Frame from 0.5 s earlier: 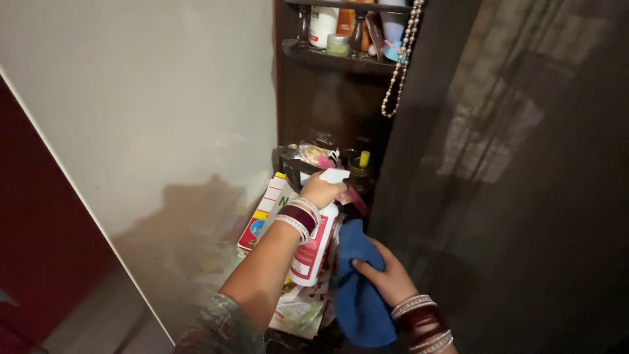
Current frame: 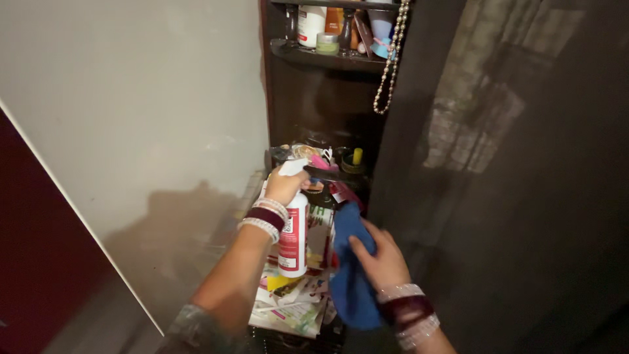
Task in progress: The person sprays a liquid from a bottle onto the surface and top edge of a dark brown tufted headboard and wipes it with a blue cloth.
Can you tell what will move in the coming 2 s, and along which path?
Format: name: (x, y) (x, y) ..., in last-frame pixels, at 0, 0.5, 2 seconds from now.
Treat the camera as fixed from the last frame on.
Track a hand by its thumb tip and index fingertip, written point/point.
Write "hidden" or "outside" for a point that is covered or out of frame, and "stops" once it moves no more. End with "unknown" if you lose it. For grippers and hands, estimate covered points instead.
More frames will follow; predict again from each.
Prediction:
white spray bottle with red label: (292, 224) (252, 198) (259, 154)
blue cloth: (351, 267) (343, 169) (322, 198)
left hand: (306, 174)/(306, 174) (260, 157)/(259, 152) (276, 151)/(238, 138)
right hand: (353, 237)/(363, 216) (330, 168)/(337, 153) (319, 176)/(320, 157)

